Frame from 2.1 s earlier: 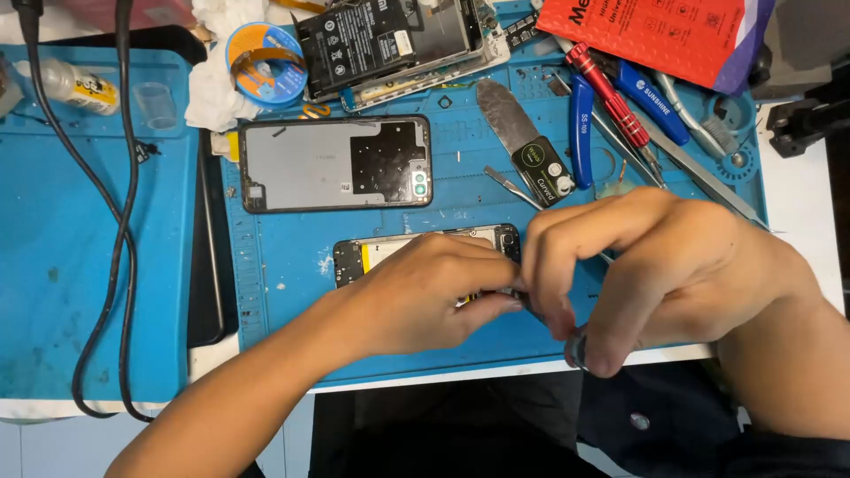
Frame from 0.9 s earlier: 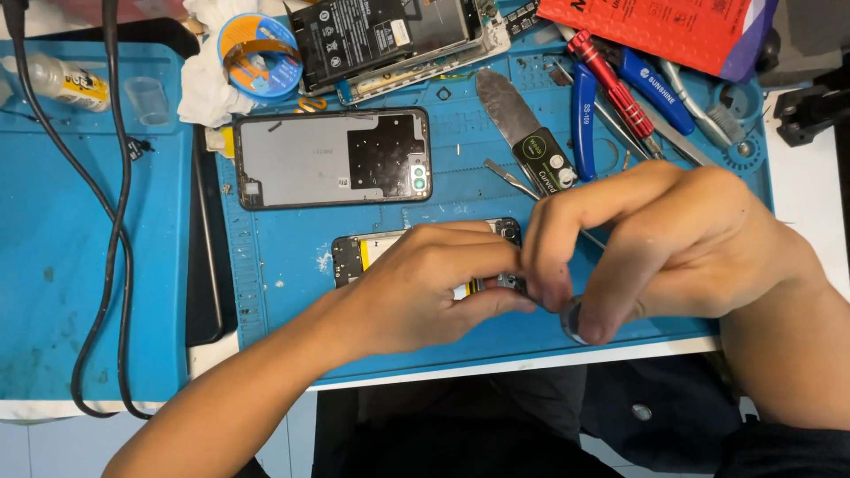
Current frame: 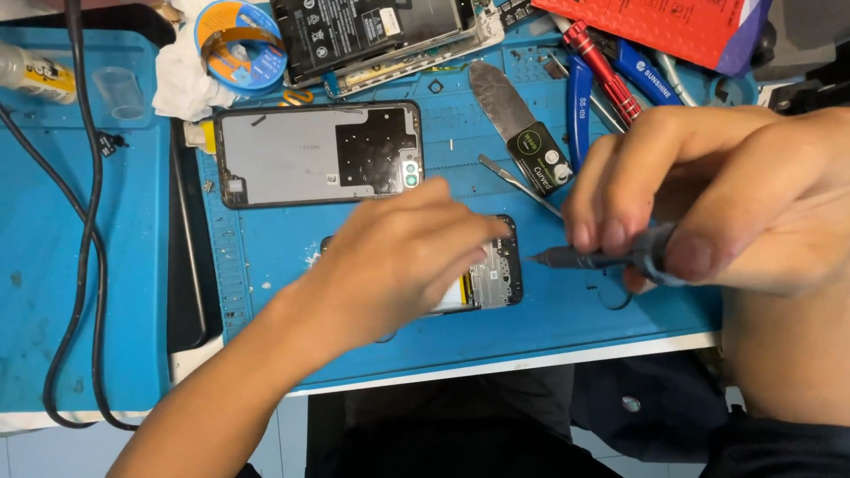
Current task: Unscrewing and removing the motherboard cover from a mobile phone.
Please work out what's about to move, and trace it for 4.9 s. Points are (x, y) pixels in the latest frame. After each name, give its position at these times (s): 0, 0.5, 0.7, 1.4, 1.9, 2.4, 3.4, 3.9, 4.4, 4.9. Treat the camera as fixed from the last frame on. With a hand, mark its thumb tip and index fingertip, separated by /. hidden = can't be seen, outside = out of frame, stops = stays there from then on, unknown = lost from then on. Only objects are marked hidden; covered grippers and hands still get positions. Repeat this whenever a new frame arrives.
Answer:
gray precision screwdriver: (604, 256) (548, 250) (550, 256) (546, 273) (554, 268) (558, 270) (567, 272) (556, 268) (545, 268) (554, 259)
left hand: (486, 249)/(500, 229) (410, 207)/(412, 185) (403, 191)/(402, 160) (373, 167)/(369, 159) (327, 188)/(360, 144) (524, 270)/(551, 255) (536, 282)/(564, 247) (551, 275)/(532, 258) (495, 272)/(525, 265) (482, 265)/(514, 229)
right hand: (647, 290)/(686, 268) (574, 267)/(584, 264) (564, 292)/(599, 271) (558, 325)/(594, 302) (561, 314)/(609, 296) (563, 308)/(615, 297) (582, 306)/(615, 298) (564, 322)/(598, 286) (594, 286)/(587, 301) (567, 300)/(597, 281)

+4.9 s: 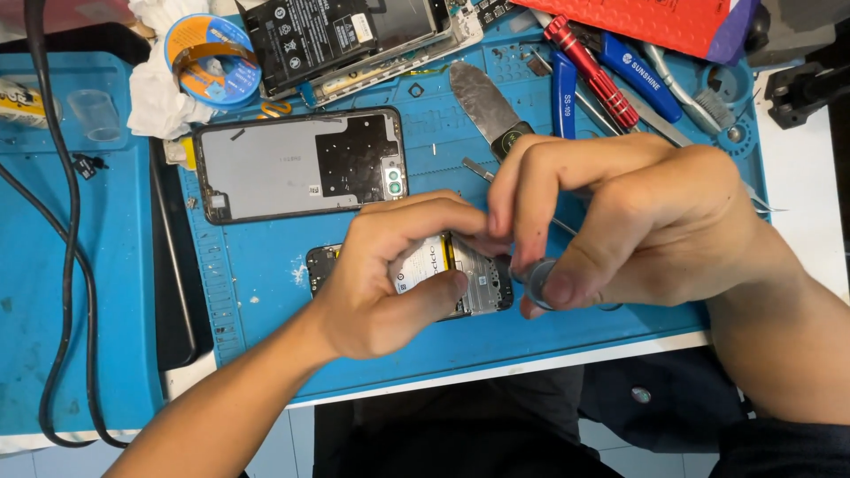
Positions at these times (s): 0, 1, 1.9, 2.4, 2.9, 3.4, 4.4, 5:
gray precision screwdriver: (529, 272) (529, 258) (503, 277) (526, 264) (552, 238) (532, 245) (548, 260) (555, 278)
left hand: (462, 276)/(493, 238) (458, 275)/(503, 213) (477, 261)/(481, 263) (484, 264)/(498, 247) (437, 222)/(456, 188) (329, 191)/(363, 146) (373, 160)/(386, 130) (508, 258)/(535, 258)
right hand: (543, 313)/(571, 295) (553, 281)/(572, 275) (536, 299)/(525, 303) (561, 289)/(559, 283) (574, 267)/(577, 250) (554, 268)/(557, 257) (563, 321)/(593, 284) (561, 327)/(599, 310)

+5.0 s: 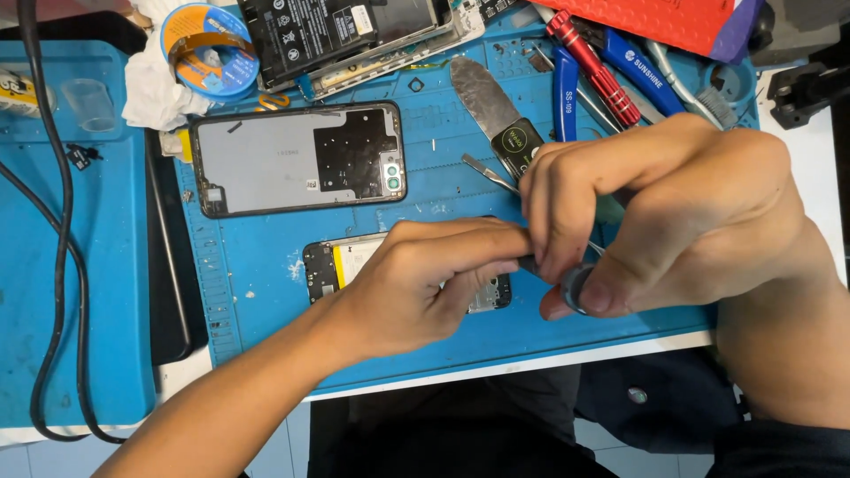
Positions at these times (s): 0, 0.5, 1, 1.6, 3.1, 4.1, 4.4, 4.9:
gray precision screwdriver: (554, 275) (559, 275) (558, 285) (546, 251) (539, 257) (544, 271) (540, 267) (536, 265)
left hand: (507, 255)/(534, 255) (512, 257)/(534, 247) (528, 271)/(518, 254) (490, 258)/(521, 225) (480, 287)/(518, 226) (491, 291)/(515, 253) (491, 288)/(507, 253) (489, 279)/(505, 262)
right hand: (559, 324)/(598, 307) (563, 326)/(605, 308) (583, 329)/(605, 317) (588, 289)/(597, 271) (585, 262)/(583, 280) (572, 251)/(583, 306) (575, 300)/(575, 300) (577, 286)/(566, 294)

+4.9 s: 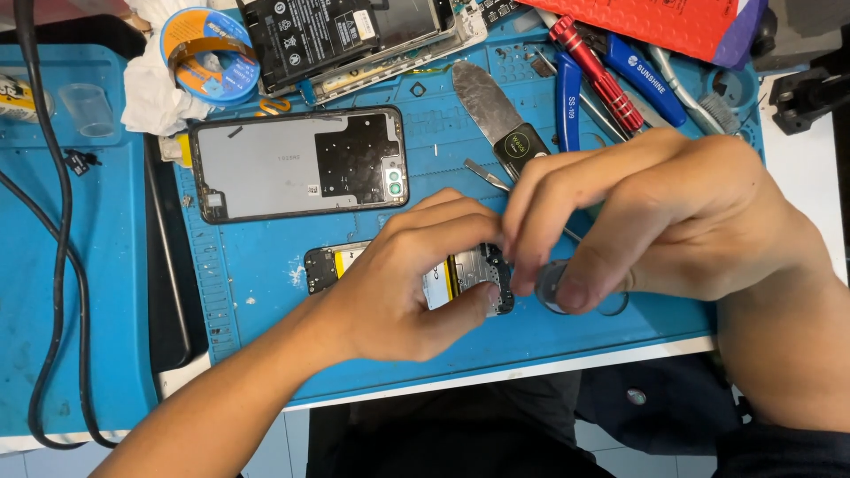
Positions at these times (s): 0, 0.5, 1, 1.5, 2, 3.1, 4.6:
gray precision screwdriver: (542, 275) (549, 276) (550, 277) (544, 272) (537, 267) (587, 254) (544, 230)
left hand: (492, 286)/(508, 268) (516, 271)/(515, 256) (516, 270)/(519, 260) (504, 252)/(522, 250) (497, 253)/(511, 251) (503, 255)/(520, 240) (439, 191)/(442, 149)
right hand: (584, 296)/(573, 303) (578, 312)/(590, 303) (586, 313)/(589, 309) (581, 288)/(579, 301) (581, 282)/(570, 294) (644, 286)/(647, 278) (575, 252)/(589, 239)

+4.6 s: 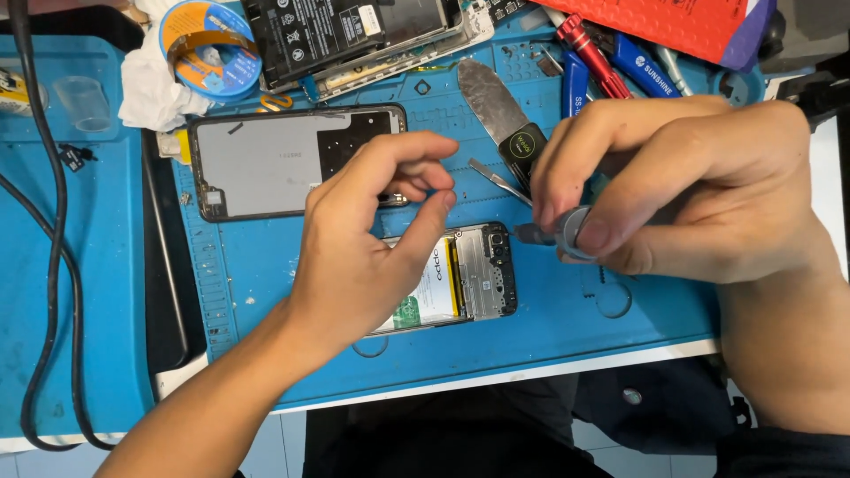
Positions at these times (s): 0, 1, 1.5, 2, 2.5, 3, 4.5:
gray precision screwdriver: (552, 234) (552, 230) (555, 259) (560, 260) (560, 260) (567, 267) (567, 243)
left hand: (444, 193)/(449, 150) (446, 194)/(450, 152) (446, 196)/(450, 154) (319, 175)/(352, 120) (328, 169)/(354, 119) (508, 264)/(538, 230) (491, 249)/(532, 218)
right hand: (583, 256)/(598, 244) (564, 263)/(589, 243) (570, 307)/(612, 288) (571, 305)/(621, 289) (580, 304)/(623, 291) (566, 318)/(618, 297) (567, 288)/(609, 253)

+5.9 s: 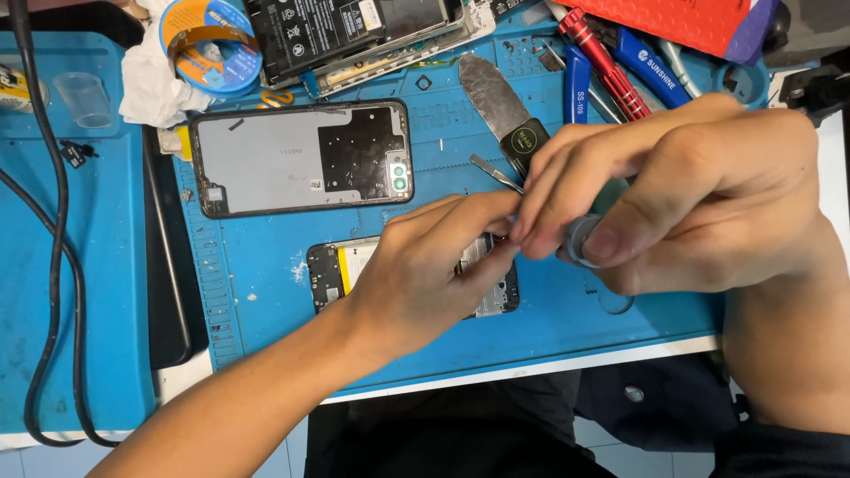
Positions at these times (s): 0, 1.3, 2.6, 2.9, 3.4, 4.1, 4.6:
gray precision screwdriver: (558, 238) (553, 230) (553, 205) (546, 205) (562, 210) (557, 215) (550, 216)
left hand: (516, 237)/(519, 215) (522, 246)/(518, 212) (482, 236)/(515, 199) (481, 238)/(513, 204) (486, 242)/(518, 199) (497, 238)/(520, 196) (490, 242)/(516, 198)
right hand: (579, 276)/(599, 253) (590, 241)/(594, 236) (585, 196)/(596, 207) (558, 226)/(582, 202) (585, 239)/(600, 222) (570, 240)/(591, 218) (566, 234)/(585, 220)

